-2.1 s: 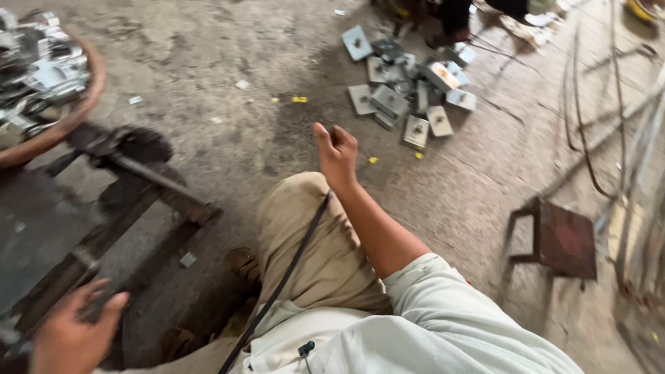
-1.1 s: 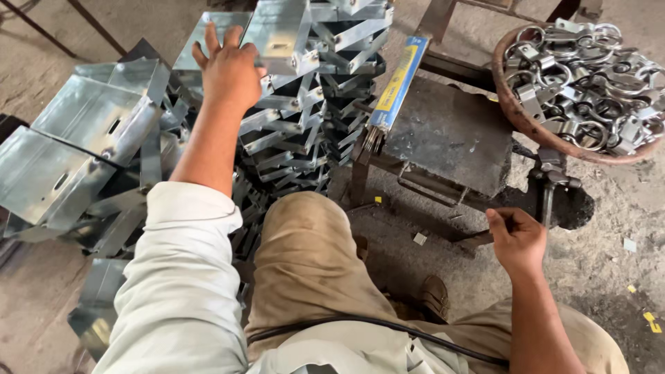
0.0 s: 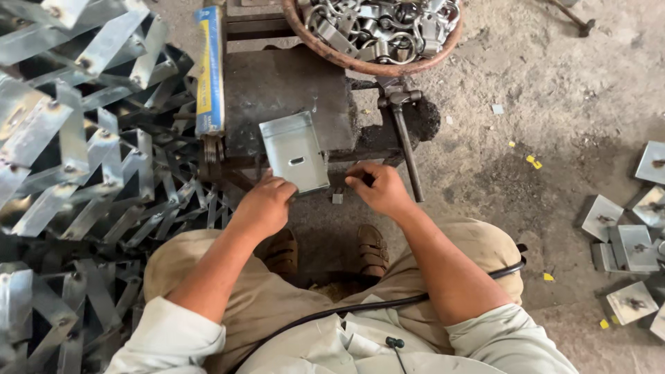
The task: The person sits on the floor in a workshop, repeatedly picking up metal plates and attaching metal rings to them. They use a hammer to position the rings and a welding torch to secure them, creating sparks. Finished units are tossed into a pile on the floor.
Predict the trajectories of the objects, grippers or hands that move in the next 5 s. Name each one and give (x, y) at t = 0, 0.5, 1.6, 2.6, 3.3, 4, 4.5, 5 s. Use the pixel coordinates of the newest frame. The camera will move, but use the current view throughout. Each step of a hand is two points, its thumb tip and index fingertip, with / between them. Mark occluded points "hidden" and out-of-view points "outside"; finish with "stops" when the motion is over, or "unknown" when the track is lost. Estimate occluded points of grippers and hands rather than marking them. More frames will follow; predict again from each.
slotted rectangular metal box plate: (294, 154) (297, 178) (297, 178) (328, 164) (337, 163) (329, 163) (320, 162) (325, 160)
ball-peen hammer: (405, 140) (405, 140) (393, 122) (482, 169) (388, 157) (359, 179) (373, 169) (592, 212)
left hand: (286, 200)/(293, 189) (398, 81)/(386, 57) (287, 108)/(285, 124) (304, 124)/(301, 124) (296, 118)/(291, 120) (288, 123)/(287, 119) (278, 126)/(276, 124) (289, 128)/(288, 125)
right hand: (349, 181)/(351, 175) (340, 185)/(340, 172) (379, 151)/(383, 147) (464, 172)/(478, 144) (388, 198)/(392, 184) (363, 197)/(365, 197) (375, 195)/(376, 189) (593, 234)/(563, 216)

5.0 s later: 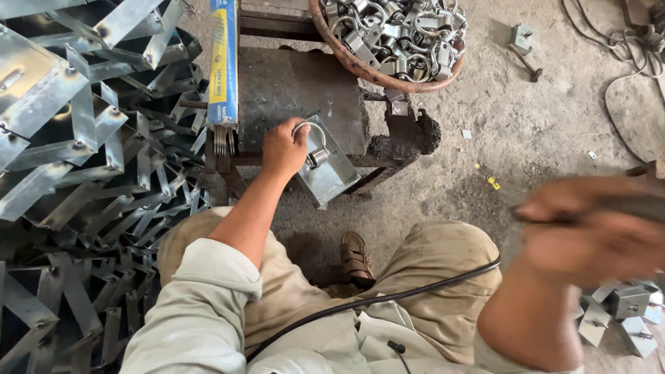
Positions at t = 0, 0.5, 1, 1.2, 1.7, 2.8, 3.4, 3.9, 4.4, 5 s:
slotted rectangular metal box plate: (324, 163) (326, 159) (322, 158) (320, 158) (321, 162) (305, 125) (303, 123) (297, 122) stops
metal ring with hinged tab: (312, 143) (313, 141) (310, 146) (306, 144) (309, 151) (305, 118) (301, 115) stops
ball-peen hammer: (613, 210) (381, 175) (384, 195) (375, 188) (361, 167) (403, 157) stops
black welding electrode holder with cable: hidden hidden hidden hidden hidden hidden (523, 225) (453, 159) (373, 166) (356, 167)
left hand: (306, 126)/(304, 123) (309, 125)/(307, 122) (300, 130)/(295, 125) (295, 129)/(291, 126) (302, 137)/(294, 128) (307, 110)/(300, 109) (296, 113)/(296, 109) (290, 111)/(289, 108) stops
right hand: (607, 228)/(579, 216) (381, 213)/(381, 195) (378, 211)/(382, 199) (375, 212)/(379, 212) (370, 195)/(376, 193) (492, 228)/(509, 225) (517, 229)/(530, 213) (443, 157)/(446, 156) (348, 175)/(368, 162) (332, 174)/(352, 162)

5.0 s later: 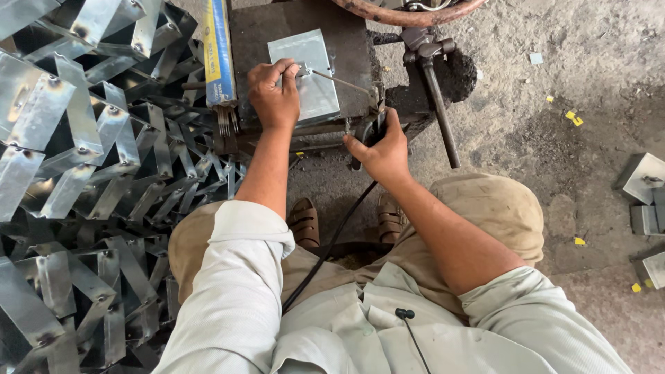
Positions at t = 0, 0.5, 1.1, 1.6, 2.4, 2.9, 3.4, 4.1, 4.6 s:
slotted rectangular metal box plate: (304, 77) (306, 75) (305, 77) (303, 73) (302, 72) (303, 72) (296, 84) (287, 94) (314, 90)
metal ring with hinged tab: (303, 71) (304, 69) hidden hidden hidden hidden (292, 77) (302, 88) (328, 87)
black welding electrode holder with cable: (374, 125) (369, 125) (367, 123) (376, 117) (367, 118) (375, 115) (401, 99) (421, 117) (433, 119)
left hand: (295, 68)/(291, 63) (296, 67)/(292, 62) (291, 67)/(291, 63) (291, 67)/(289, 62) (292, 67)/(289, 61) (292, 66)/(288, 61) (280, 97)/(251, 86) (244, 130)/(279, 115) (268, 126)/(302, 110)
right hand: (346, 138)/(370, 119) (344, 137)/(367, 118) (343, 138)/(365, 119) (346, 131)/(372, 111) (345, 136)/(364, 116) (348, 129)/(374, 108) (369, 114)/(391, 104) (395, 120)/(417, 107) (409, 123)/(433, 106)

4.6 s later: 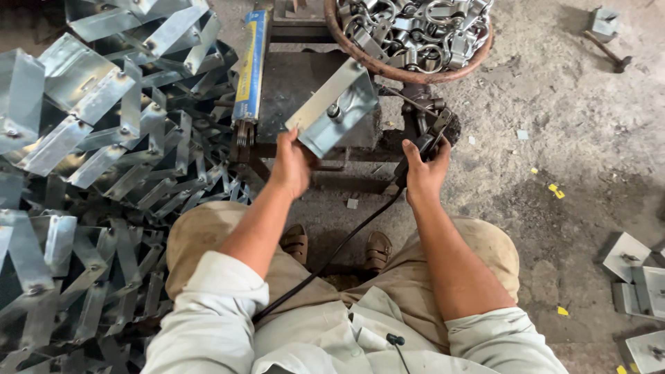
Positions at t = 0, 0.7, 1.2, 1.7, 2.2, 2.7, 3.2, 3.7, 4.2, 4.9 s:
slotted rectangular metal box plate: (332, 107) (341, 111) (372, 133) (359, 116) (328, 120) (312, 108) (312, 101) (311, 98) (328, 95) (335, 107)
metal ring with hinged tab: (344, 106) (341, 95) (378, 121) (362, 107) (344, 131) (332, 109) (333, 102) (332, 101) (309, 104) (324, 118)
ball-peen hammer: (424, 127) (424, 127) (424, 127) (424, 127) (424, 127) (429, 135) (400, 93) (424, 92) (408, 110) (439, 120)
black welding electrode holder with cable: (428, 142) (552, 241) (534, 258) stops
left hand: (290, 127)/(319, 125) (295, 146)/(353, 150) (310, 154)/(369, 163) (305, 128)/(306, 126) (319, 104)/(321, 111) (306, 90)/(304, 89) (307, 76)/(304, 77) (305, 75)/(302, 77) (300, 78)/(303, 85) (310, 119)/(297, 106)
right hand: (407, 144)/(430, 134) (589, 231)/(556, 228) (552, 202)/(552, 191) (383, 107)/(397, 103) (373, 147)/(389, 126) (426, 158)/(438, 136) (392, 140)/(411, 106) (400, 132)/(424, 105) (400, 141)/(412, 120) (426, 137)/(432, 126)

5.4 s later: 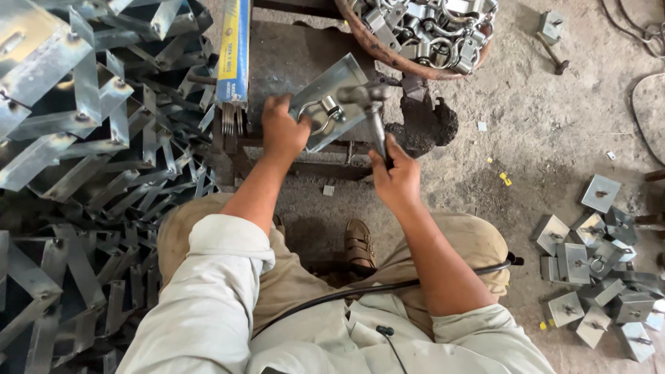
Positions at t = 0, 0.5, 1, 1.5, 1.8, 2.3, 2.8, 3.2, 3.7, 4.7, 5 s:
slotted rectangular metal box plate: (329, 102) (340, 114) (340, 102) stops
metal ring with hinged tab: (320, 114) (321, 120) (340, 97) stops
ball-peen hammer: (376, 130) (430, 119) (426, 138) (440, 151) stops
black welding electrode holder with cable: (514, 260) (514, 260) (514, 260) (514, 260) (502, 256) (611, 154) (415, 140) (395, 150) (391, 143) (397, 144) (397, 143)
left hand: (304, 116)/(292, 96) (310, 115)/(304, 90) (307, 152)/(303, 133) (298, 129)/(293, 112) (307, 132)/(299, 113) (298, 150)/(292, 137) (290, 142)/(288, 126) (293, 138)/(288, 131) (295, 133)/(290, 129) stops
right hand: (373, 152)/(384, 128) (423, 152)/(432, 133) (425, 162)/(437, 144) (517, 211)/(548, 209) (493, 253)/(480, 250) (647, 181)/(591, 142) (383, 157)/(420, 130) (363, 165)/(402, 135) (365, 167)/(403, 133) (379, 159)/(401, 134) (377, 161)/(402, 134)

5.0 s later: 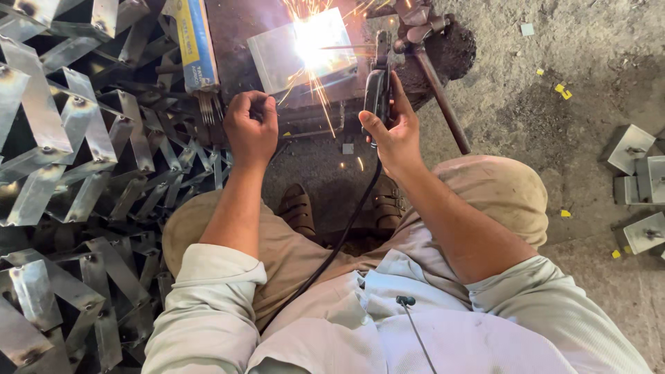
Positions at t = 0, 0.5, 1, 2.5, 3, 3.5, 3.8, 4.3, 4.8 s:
slotted rectangular metal box plate: (301, 52) (301, 52) (301, 52) (301, 52) (301, 52) (311, 44) (309, 41) (558, 79) outside
metal ring with hinged tab: (299, 50) (299, 50) (299, 50) (299, 50) (299, 50) (301, 39) (306, 26) (569, 98) outside
black welding electrode holder with cable: (378, 90) (342, 74) (247, 126) (241, 132) (408, 56) (585, 184) (592, 224) stops
left hand: (271, 98)/(266, 101) (335, 154)/(332, 137) (343, 188)/(334, 176) (343, 180)/(334, 168) (327, 133)/(317, 124) (288, 106)/(252, 22) (293, 97)/(289, 34) (572, 140)/outside (411, 160)/(412, 124)
right hand: (362, 115)/(392, 74) (375, 113)/(399, 63) (337, 139)/(313, 118) (339, 132)/(320, 111) (451, 65)/(485, 15) (613, 169)/(587, 179) (574, 217)/(540, 224) (549, 216)/(540, 222) (610, 195)/(601, 197)

